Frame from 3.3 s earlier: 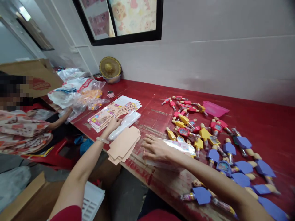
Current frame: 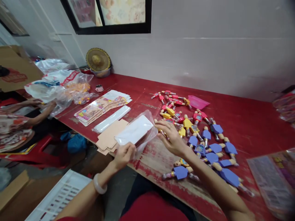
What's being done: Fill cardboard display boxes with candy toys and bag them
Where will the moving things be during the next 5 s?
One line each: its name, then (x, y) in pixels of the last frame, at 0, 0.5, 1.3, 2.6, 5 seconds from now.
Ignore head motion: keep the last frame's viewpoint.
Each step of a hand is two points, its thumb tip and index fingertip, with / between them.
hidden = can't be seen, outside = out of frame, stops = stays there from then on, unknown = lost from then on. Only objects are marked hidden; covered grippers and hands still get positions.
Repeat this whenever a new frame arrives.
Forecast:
filled printed display box: (135, 135) (148, 135) (148, 135) (148, 135) hidden
clear plastic bag: (137, 135) (141, 161) (152, 146) (147, 146) hidden
left hand: (135, 145)/(134, 153) (154, 205)/(148, 204) (128, 173)/(133, 178) (115, 167)/(118, 158) (170, 140)/(174, 132)
right hand: (159, 132)/(155, 127) (162, 177)/(160, 177) (141, 177)/(140, 175) (200, 187)/(191, 177) unknown

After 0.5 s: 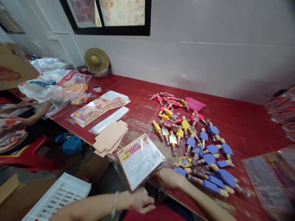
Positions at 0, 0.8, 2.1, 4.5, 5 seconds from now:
clear plastic bag: (140, 163) (150, 147) (145, 147) hidden hidden
left hand: (152, 208)/(146, 207) (127, 176)/(131, 181) (112, 170)/(116, 160) (169, 141)/(172, 133) unknown
right hand: (161, 179)/(159, 179) (140, 180)/(138, 178) (198, 188)/(190, 178) unknown

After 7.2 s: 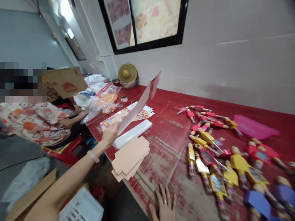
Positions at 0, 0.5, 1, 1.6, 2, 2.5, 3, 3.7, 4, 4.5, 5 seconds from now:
printed display box with tall white lid: (140, 104) (195, 133) (192, 133) (184, 204) (173, 207) outside (177, 208) (168, 190) (173, 191) (178, 194) (177, 190)
left hand: (117, 126)/(117, 123) (123, 155)/(127, 152) (152, 156)/(157, 153) (169, 207)/(167, 203) (166, 195)/(155, 182) outside/(171, 220) (168, 190)/(162, 182) (172, 188)/(172, 176) outside (154, 184)/(138, 156) (146, 215)/(148, 166)
right hand: (152, 197)/(156, 184) (272, 138)/(258, 141) (286, 193)/outside outside/(220, 184) outside/(220, 202) outside/(233, 203) outside/(226, 203) (193, 193)/(195, 165) (202, 192)/(204, 171) (214, 210)/(198, 190) (212, 212)/(204, 177)

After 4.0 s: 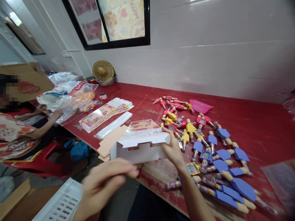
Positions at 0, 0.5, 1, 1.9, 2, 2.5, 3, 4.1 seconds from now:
printed display box with tall white lid: (142, 142) (145, 142) (143, 139) (151, 132) (150, 132) (142, 130) (156, 115) (145, 111)
brown cardboard insert: (110, 141) (110, 141) (110, 141) (110, 141) (110, 141) (110, 141) (110, 141) (139, 146)
left hand: (122, 166)/(128, 155) (132, 146)/(119, 132) (123, 151)/(124, 132) (134, 143)/(129, 135) (134, 142)/(129, 135) (119, 139)/(114, 128) (156, 156)/(153, 145) (137, 162)/(138, 152)
right hand: (159, 139)/(161, 129) (162, 142)/(158, 141) (162, 145)/(163, 134) (165, 142)/(168, 132) (165, 141)/(168, 133) (165, 141)/(166, 136) (164, 151)/(163, 146) (144, 153)/(142, 151)

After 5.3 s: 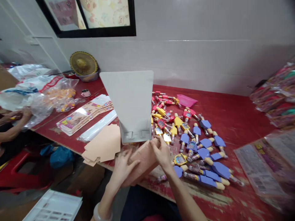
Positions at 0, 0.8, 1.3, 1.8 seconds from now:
brown cardboard insert: (141, 162) (136, 133) (136, 136) (137, 138)
left hand: (137, 159)/(131, 152) (122, 133)/(123, 135) (122, 130)/(116, 130) (136, 134)/(137, 134)
right hand: (152, 140)/(153, 136) (151, 128)/(150, 130) unknown

